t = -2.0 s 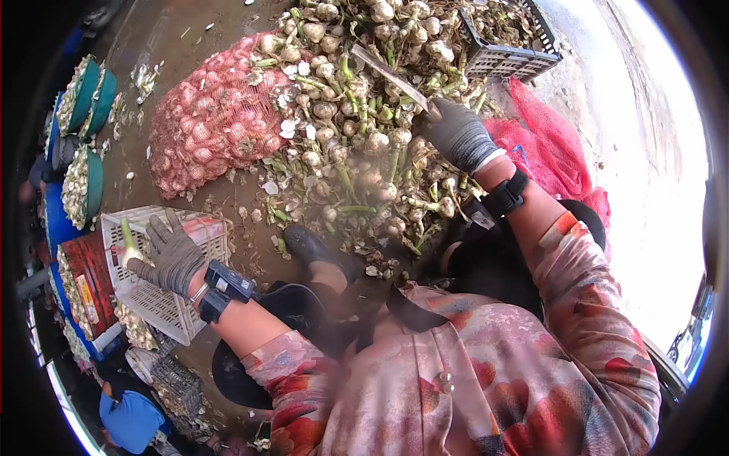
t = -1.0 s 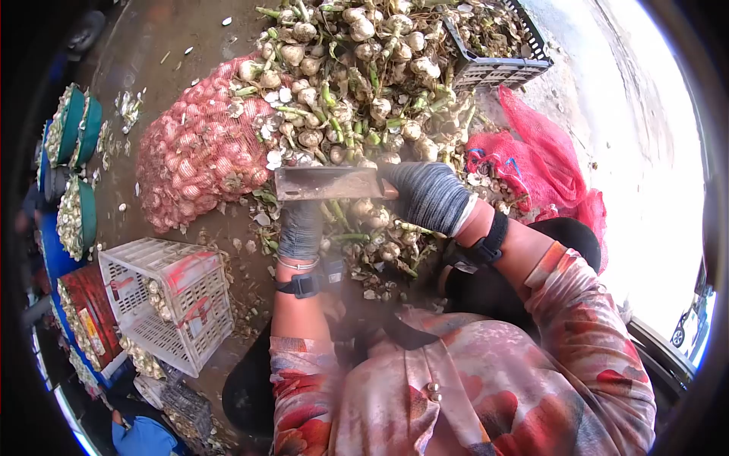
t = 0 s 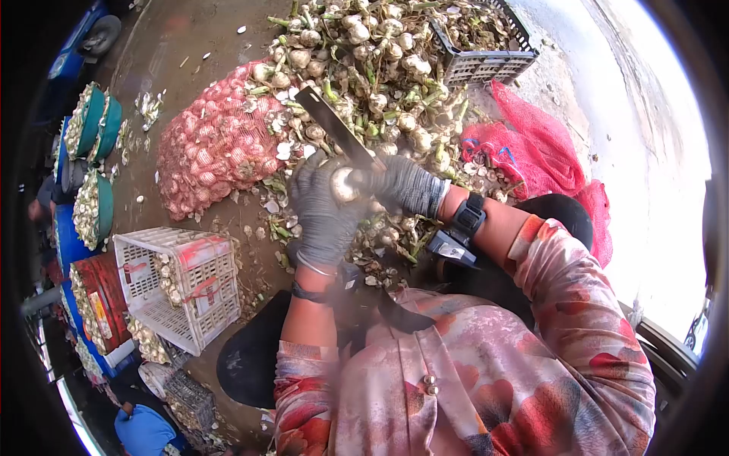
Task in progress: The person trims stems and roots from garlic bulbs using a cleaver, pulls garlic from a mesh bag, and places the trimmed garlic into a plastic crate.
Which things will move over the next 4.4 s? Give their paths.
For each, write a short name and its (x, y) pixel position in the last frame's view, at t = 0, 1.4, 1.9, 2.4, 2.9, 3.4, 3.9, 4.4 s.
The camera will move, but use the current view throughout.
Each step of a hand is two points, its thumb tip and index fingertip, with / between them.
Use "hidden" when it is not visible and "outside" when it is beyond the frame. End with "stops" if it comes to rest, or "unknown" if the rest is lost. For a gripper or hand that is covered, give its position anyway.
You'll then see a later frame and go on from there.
steel cleaver: (336, 129) (345, 144) (324, 169) (376, 85) (333, 177) (394, 124) (316, 189) (366, 165)
garlic bulb with dry strand: hidden hidden hidden (341, 174) (336, 157) (354, 196) (334, 210) (319, 200)
left hand: (358, 189)/(330, 161) (321, 179)/(303, 178) (339, 181)/(336, 161) (355, 185)/(338, 155) (363, 182)/(354, 163) (385, 208)/(359, 174) (361, 194)/(359, 173) (302, 186)/(302, 179)
right hand: (350, 187)/(362, 184) (371, 164)/(385, 159) (371, 176)/(379, 167) (363, 149)/(370, 154) (395, 181)/(397, 167) (414, 149)/(419, 145) (365, 206)/(367, 173) (406, 190)/(411, 187)

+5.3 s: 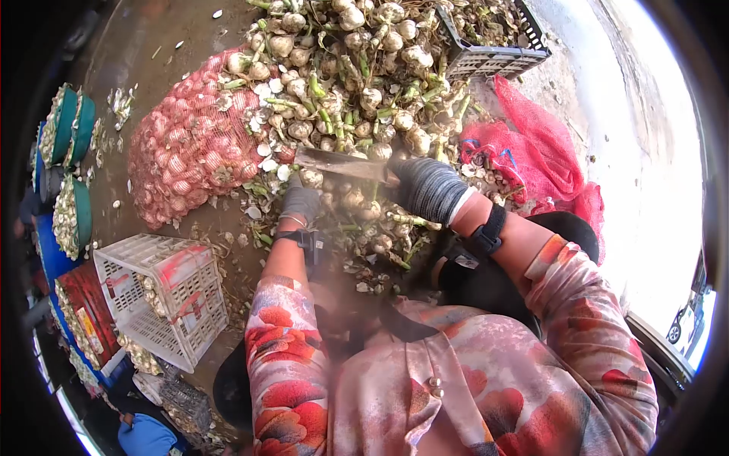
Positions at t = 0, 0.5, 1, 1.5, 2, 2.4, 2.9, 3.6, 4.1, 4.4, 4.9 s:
steel cleaver: (344, 166) (327, 234) (369, 141) (319, 200) (315, 164) (378, 136) (332, 256) (358, 110) (337, 150) (335, 184) (368, 166)
garlic bulb: (310, 178) (315, 199) (323, 228) (339, 232) (334, 213) (338, 223) (317, 206) (153, 322) hidden hidden hidden
garlic bulb: hidden hidden hidden hidden hidden hidden hidden hidden hidden (300, 230) (329, 233)
left hand: (317, 187)/(305, 175) (334, 219)/(321, 197) (349, 233)/(319, 204) (351, 221)/(338, 188) (340, 220)/(332, 215) (374, 238)/(338, 190) (337, 233)/(324, 211) (166, 268)/(167, 253) (315, 213)/(317, 199) (304, 218)/(300, 207) (327, 223)/(326, 207)
right hand: (385, 188)/(396, 177) (394, 231)/(386, 218) (396, 177)/(404, 174) (361, 245)/(361, 206) (348, 227)/(369, 199) (377, 177)/(369, 189) (410, 249)/(401, 233) (385, 166)/(402, 156) (379, 183)/(394, 172) (378, 207)/(384, 191) (395, 199)/(406, 186)

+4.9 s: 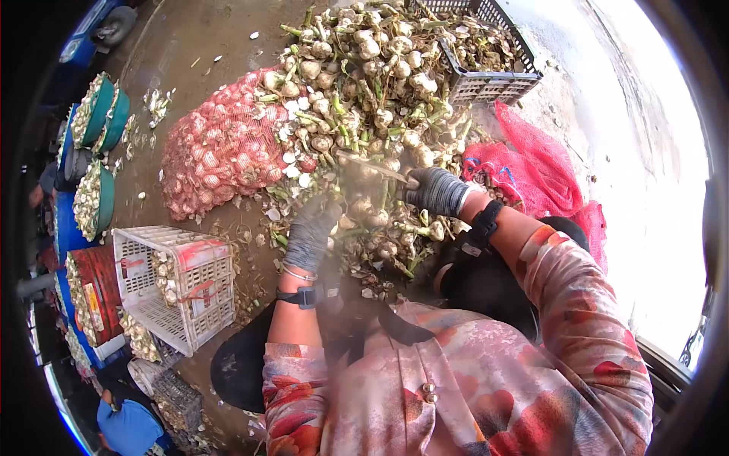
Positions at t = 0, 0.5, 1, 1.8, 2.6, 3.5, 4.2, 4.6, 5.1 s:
steel cleaver: (376, 169) (376, 131) (334, 221) (364, 120) (310, 239) (344, 138) (361, 128) (356, 135) (352, 145)
garlic bulb: (338, 217) (349, 191) (329, 196) hidden hidden hidden hidden hidden hidden
garlic bulb: hidden hidden hidden (170, 261) (310, 209) (144, 263) hidden hidden hidden
left hand: (338, 206)/(338, 195) (368, 204)/(367, 180) (339, 215)/(338, 203) (153, 260)/(157, 267) (323, 235)/(317, 216) (150, 257)/(157, 232) (319, 208)/(313, 195) (339, 202)/(340, 189) (179, 249)/(182, 227)
right hand: (397, 196)/(408, 189) (370, 178)/(378, 194) (392, 219)/(384, 207) (389, 169)/(396, 156) (371, 226)/(355, 216) (378, 168)/(388, 158) (392, 163)/(397, 154) (392, 164)/(403, 155) (367, 174)/(377, 167)

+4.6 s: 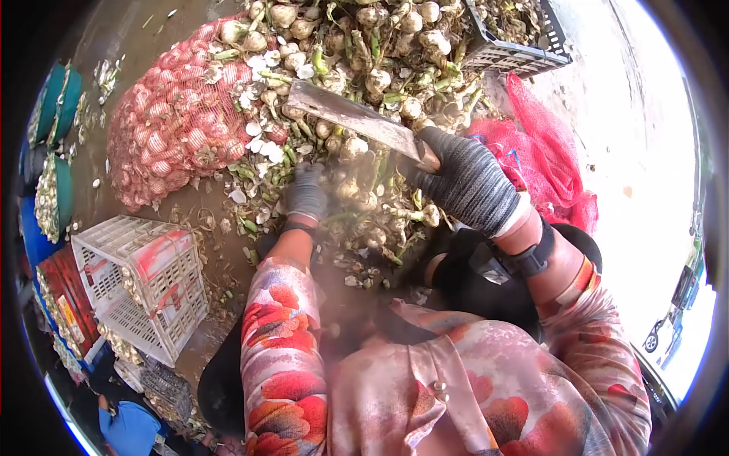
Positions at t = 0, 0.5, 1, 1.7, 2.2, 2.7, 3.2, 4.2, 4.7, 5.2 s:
steel cleaver: (355, 119) (346, 130) (349, 158) (350, 126) (362, 166) (380, 130) (345, 140) (389, 63) (383, 91) (369, 163)
dry garlic stalk scraps: hidden (145, 288) (272, 402) hidden hidden hidden hidden hidden hidden hidden
garlic bulb: hidden hidden hidden hidden hidden (336, 231) (308, 202) (109, 336) hidden hidden
left hand: (317, 181)/(318, 165) (130, 316)/(125, 278) (249, 415)/(242, 417) (214, 249)/(214, 228) (353, 208)/(348, 185) (349, 239)/(340, 211) (330, 217)/(310, 185) (111, 302)/(119, 279) (366, 151)/(338, 146) (362, 197)/(364, 180)
right hand: (408, 168)/(423, 152) (367, 174)/(380, 161) (373, 190)/(378, 176) (397, 190)/(404, 153) (406, 197)/(415, 177) (400, 196)/(415, 187) (362, 207)/(373, 210) (409, 137)/(421, 125) (408, 150)/(419, 143) (419, 189)/(424, 177)

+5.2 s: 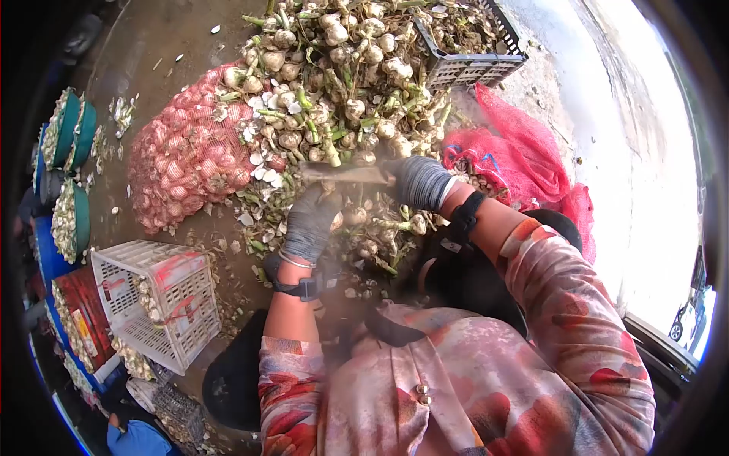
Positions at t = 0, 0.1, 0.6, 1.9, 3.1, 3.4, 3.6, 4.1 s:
steel cleaver: (345, 174) (367, 163) (330, 143) (371, 131) (369, 149) (343, 101) (339, 133) (305, 236)
garlic bulb: (331, 217) (325, 215) (298, 207) (186, 265) hidden hidden hidden hidden
garlic bulb: hidden hidden hidden hidden (331, 212) (319, 201) (303, 187) (310, 198)
left hand: (339, 200)/(341, 187) (336, 203)/(337, 192) (340, 215)/(319, 187) (211, 278)/(192, 245) (338, 196)/(336, 184) (338, 205)/(322, 179) (330, 206)/(333, 192) (321, 219)/(315, 205)
right hand: (388, 191)/(394, 181) (387, 183)/(398, 177) (334, 205)/(344, 203) (401, 161)/(409, 159) (385, 175)/(397, 165) (354, 178)/(353, 170) (346, 192)/(354, 196) (371, 223)/(361, 211)

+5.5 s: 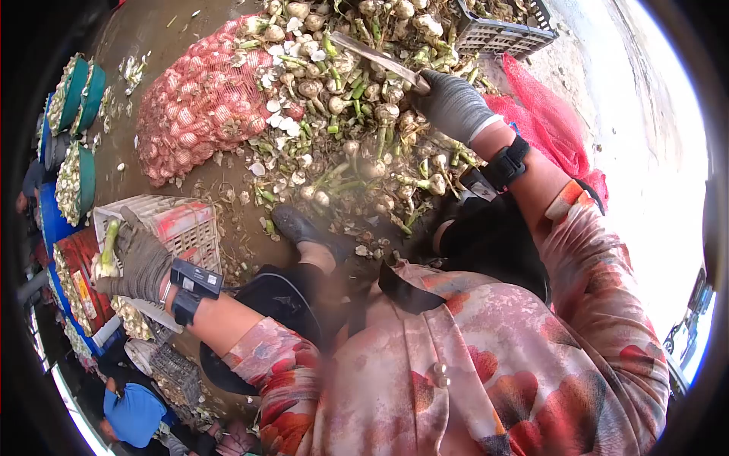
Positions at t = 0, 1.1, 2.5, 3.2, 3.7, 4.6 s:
steel cleaver: (376, 58) (364, 95) (400, 93) (313, 194) (339, 211) (339, 108)
garlic bulb: hidden (351, 169) (323, 178) (307, 156) (331, 168) hidden
left hand: (102, 264)/(113, 222) (363, 150)/(362, 139) (337, 177)/(315, 151) (295, 191)/(284, 174) (343, 192)/(333, 166) (320, 184)/(306, 176)
right hand: (413, 94)/(422, 94) (387, 131)/(399, 124) (419, 112)/(423, 112) (389, 167)/(372, 154) (407, 179)/(389, 165) (385, 125)/(392, 109)

